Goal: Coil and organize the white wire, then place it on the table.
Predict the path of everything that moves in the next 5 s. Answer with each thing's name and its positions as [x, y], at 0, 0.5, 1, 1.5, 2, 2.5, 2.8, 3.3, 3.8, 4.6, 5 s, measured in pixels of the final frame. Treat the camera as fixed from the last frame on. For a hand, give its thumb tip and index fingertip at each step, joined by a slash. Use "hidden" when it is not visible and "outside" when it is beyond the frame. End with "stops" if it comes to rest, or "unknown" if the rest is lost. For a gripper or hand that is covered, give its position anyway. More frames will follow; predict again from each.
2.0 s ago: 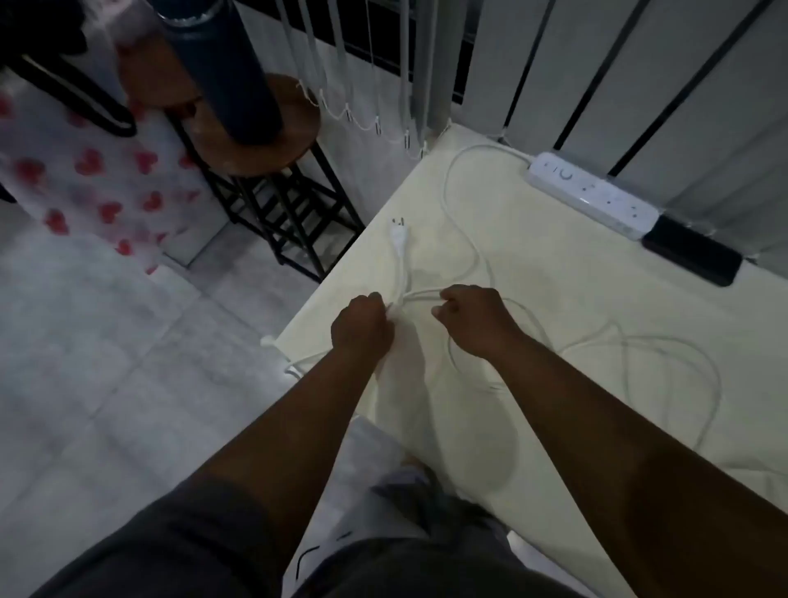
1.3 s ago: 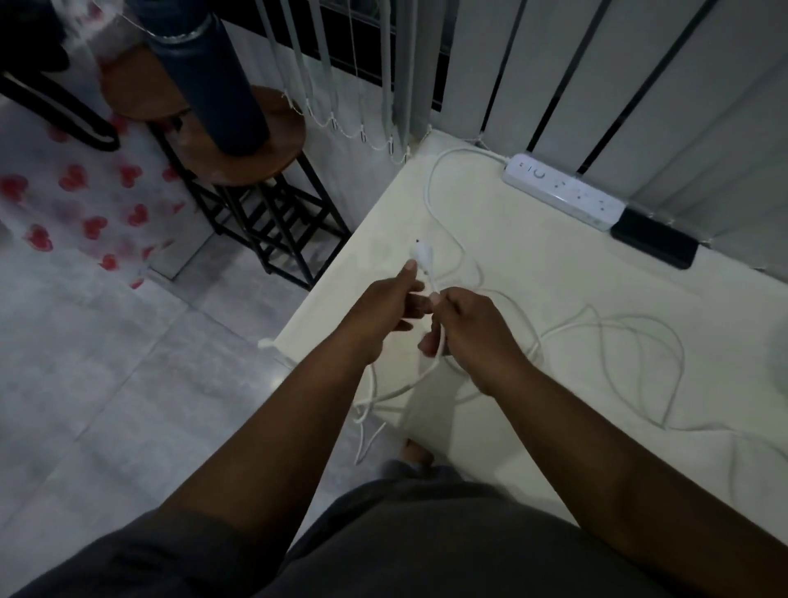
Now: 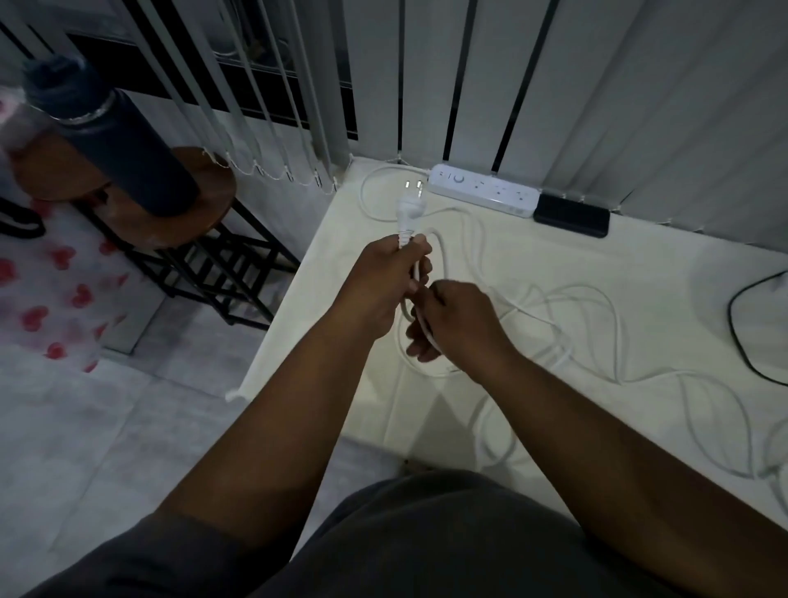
white power strip cord with plug: [425, 290] [402, 301] [406, 306] [446, 301] [417, 266] [383, 251] [401, 252] [394, 222] [351, 211] [376, 195] [385, 185]
left hand: [422, 239]/[429, 255] [380, 196]/[394, 204] [393, 190]/[410, 206] [435, 237]/[450, 257] [384, 175]/[381, 198] [346, 180]/[355, 203] [372, 209]/[382, 233] [375, 192]/[378, 201] [315, 165]/[321, 173] [350, 188]/[374, 194] [363, 181]/[370, 181]
right hand: [406, 281]/[413, 317] [446, 404]/[449, 408] [478, 328]/[494, 381] [466, 277]/[451, 260] [450, 356]/[455, 382] [488, 300]/[482, 308] [442, 190]/[437, 214] [397, 260]/[417, 263] [447, 265]/[445, 264] [380, 178]/[363, 174] [400, 216]/[405, 176]

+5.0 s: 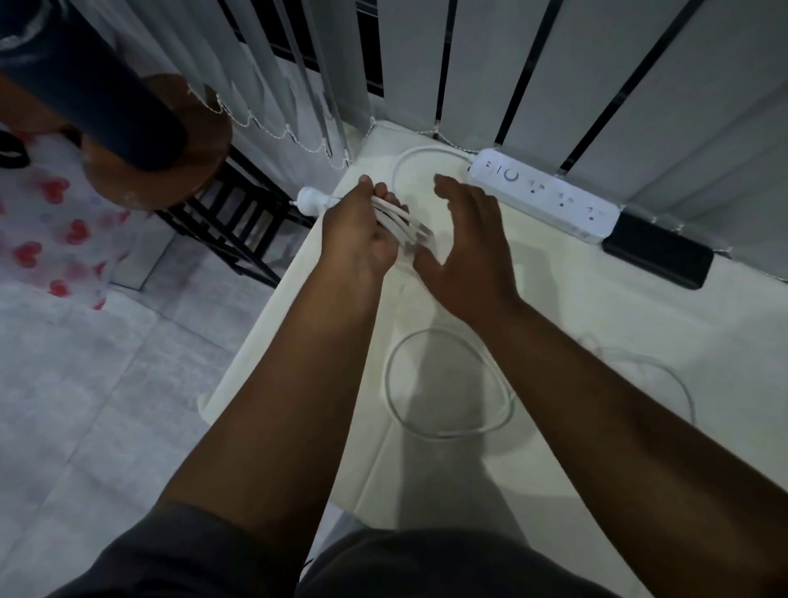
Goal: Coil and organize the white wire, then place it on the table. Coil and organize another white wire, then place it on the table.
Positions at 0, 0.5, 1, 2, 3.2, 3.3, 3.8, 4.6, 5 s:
white power strip cord with plug: [394, 219] [410, 195] [429, 152] [424, 164] stops
long loose white wire: [507, 404] [507, 404] [507, 404] [507, 404] [507, 404] [507, 404] [507, 404] [625, 526] [641, 558]
left hand: [375, 184]/[382, 189] [381, 162]/[399, 156] [408, 156]/[395, 124] [382, 168]/[390, 148] [412, 201]/[390, 161] [413, 207]/[391, 168] [382, 313]/[386, 293] [391, 523]/[385, 492] [398, 531]/[394, 512]
right hand: [416, 248]/[433, 189] [422, 221]/[438, 199] [454, 136]/[459, 138] [442, 172]/[463, 135] [474, 210]/[497, 169] [471, 220]/[493, 178] [485, 352]/[501, 319] [490, 572]/[492, 566] outside/[498, 593]

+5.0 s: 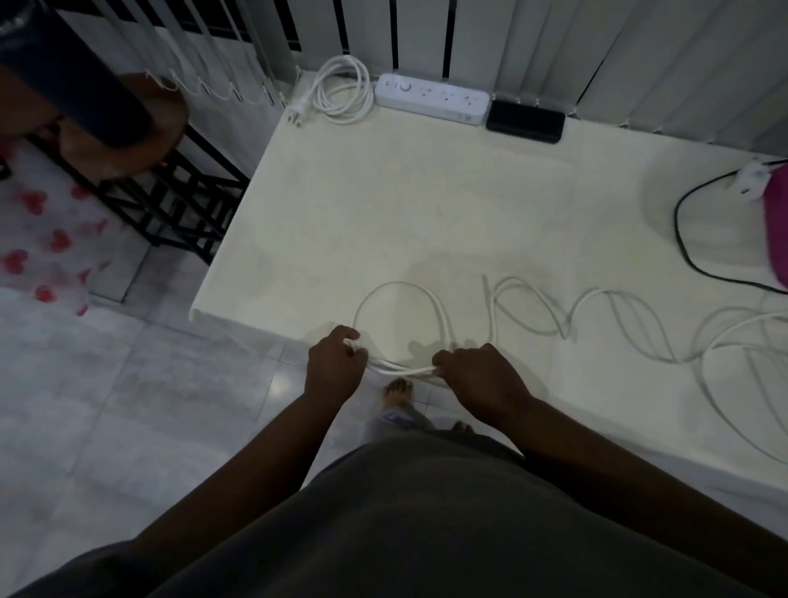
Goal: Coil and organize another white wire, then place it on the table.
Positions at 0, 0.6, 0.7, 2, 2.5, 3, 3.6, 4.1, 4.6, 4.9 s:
long loose white wire: [542, 314] [535, 307] [534, 301] [469, 275] [516, 215] [554, 274] [532, 260] [481, 197] [444, 200] [450, 207]
left hand: [362, 350]/[356, 340] [360, 353]/[356, 339] [357, 350]/[354, 336] outside [396, 155]/[416, 162] [424, 121]/[449, 135] [374, 18]/[398, 50] [465, 113]/[489, 148] outside/[397, 33] [420, 46]/[427, 86]
right hand: [441, 372]/[444, 369] [448, 361]/[432, 352] [447, 353]/[437, 346] [473, 291]/[481, 312] [528, 185]/[562, 220] [444, 235]/[445, 270] [556, 284]/[562, 319] [509, 176]/[499, 156] [515, 298]/[517, 321] [602, 226]/[587, 239]

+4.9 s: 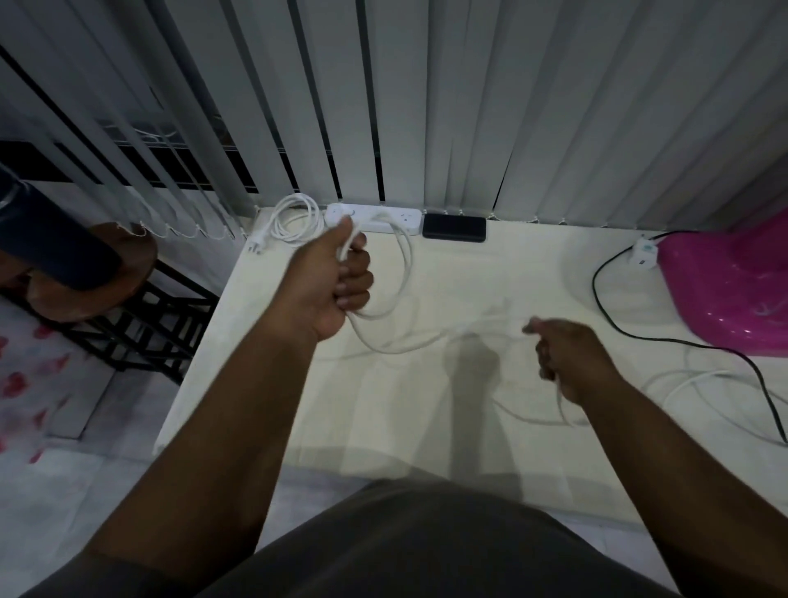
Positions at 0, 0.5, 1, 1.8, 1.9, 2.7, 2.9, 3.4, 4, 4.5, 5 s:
long loose white wire: [400, 321] [432, 311] [387, 291] [386, 314] [365, 295] [431, 314] [430, 315] [429, 300] [399, 256] [438, 300] [399, 266]
left hand: [352, 218]/[359, 247] [423, 246]/[432, 275] [325, 194]/[337, 238] [371, 241]/[377, 266] [328, 216]/[336, 246] [419, 252]/[432, 282] [429, 260]/[446, 290] [421, 253]/[436, 272] [354, 195]/[373, 224] [411, 250]/[433, 268] [357, 208]/[364, 241]
right hand: [531, 321]/[522, 333] [427, 319]/[418, 304] [491, 386]/[503, 416] [402, 341]/[413, 353] [427, 367]/[431, 392] [444, 262]/[433, 273] [436, 273]/[430, 268] [428, 286]/[447, 244] [499, 374]/[511, 414] [467, 268]/[452, 244] [453, 362]/[457, 389]

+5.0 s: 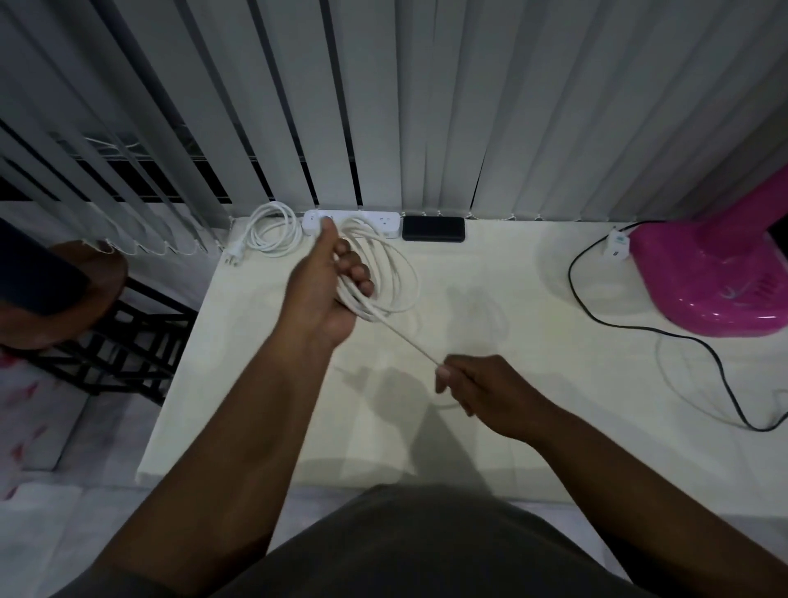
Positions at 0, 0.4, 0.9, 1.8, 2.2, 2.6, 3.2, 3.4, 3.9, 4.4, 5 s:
long loose white wire: [377, 274] [398, 295] [424, 318] [448, 329] [437, 337] [438, 329] [440, 322] [459, 328] [457, 345] [461, 351] [453, 352]
left hand: [330, 217]/[339, 251] [364, 235]/[361, 275] [396, 261]/[385, 296] [417, 274]/[407, 305] [413, 284]/[416, 298] [420, 279]/[410, 298] [392, 269]/[396, 308] [418, 272]/[417, 313] [405, 271]/[422, 315] [448, 323]/[452, 308] [426, 306]/[434, 313]
right hand: [437, 366]/[444, 392] [504, 319]/[524, 344] [469, 259]/[433, 251] [420, 285]/[436, 274] [427, 290]/[414, 279] [453, 253]/[434, 256] [551, 237]/[561, 222] [513, 222]/[533, 201] [470, 268]/[447, 264] [440, 309]/[445, 260] [439, 298]/[457, 278]

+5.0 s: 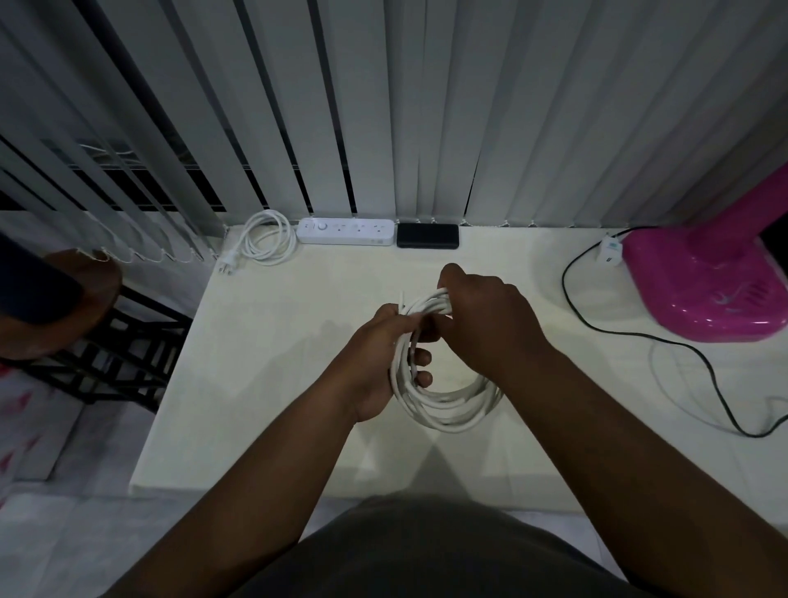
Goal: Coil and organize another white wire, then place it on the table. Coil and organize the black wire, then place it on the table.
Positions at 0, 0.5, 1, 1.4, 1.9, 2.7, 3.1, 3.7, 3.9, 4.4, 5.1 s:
long loose white wire: [443, 364] [435, 339] [450, 303] [494, 274] [485, 231] [491, 241] stops
black fan power cord: [682, 344] [682, 344] [682, 344] [682, 344] [682, 344] [682, 344] [682, 344] [682, 344] [667, 370] [641, 390] [509, 308]
left hand: [417, 317]/[425, 324] [410, 303]/[421, 287] [424, 294]/[430, 300] [473, 273]/[465, 267] [481, 257]/[462, 235] [469, 262]/[442, 238] [458, 262]/[434, 237] [611, 338]/[613, 309] [651, 367]/[672, 342] [558, 332]/[557, 339] [545, 257]/[557, 269]
right hand: [430, 309]/[448, 289] [412, 306]/[438, 295] [471, 307]/[472, 302] [517, 266]/[515, 269] [495, 243]/[506, 236] [491, 279]/[510, 258] [482, 284]/[503, 259] [680, 369]/[710, 353] [681, 391]/[673, 389] [774, 436]/[772, 429] [511, 361]/[493, 351]

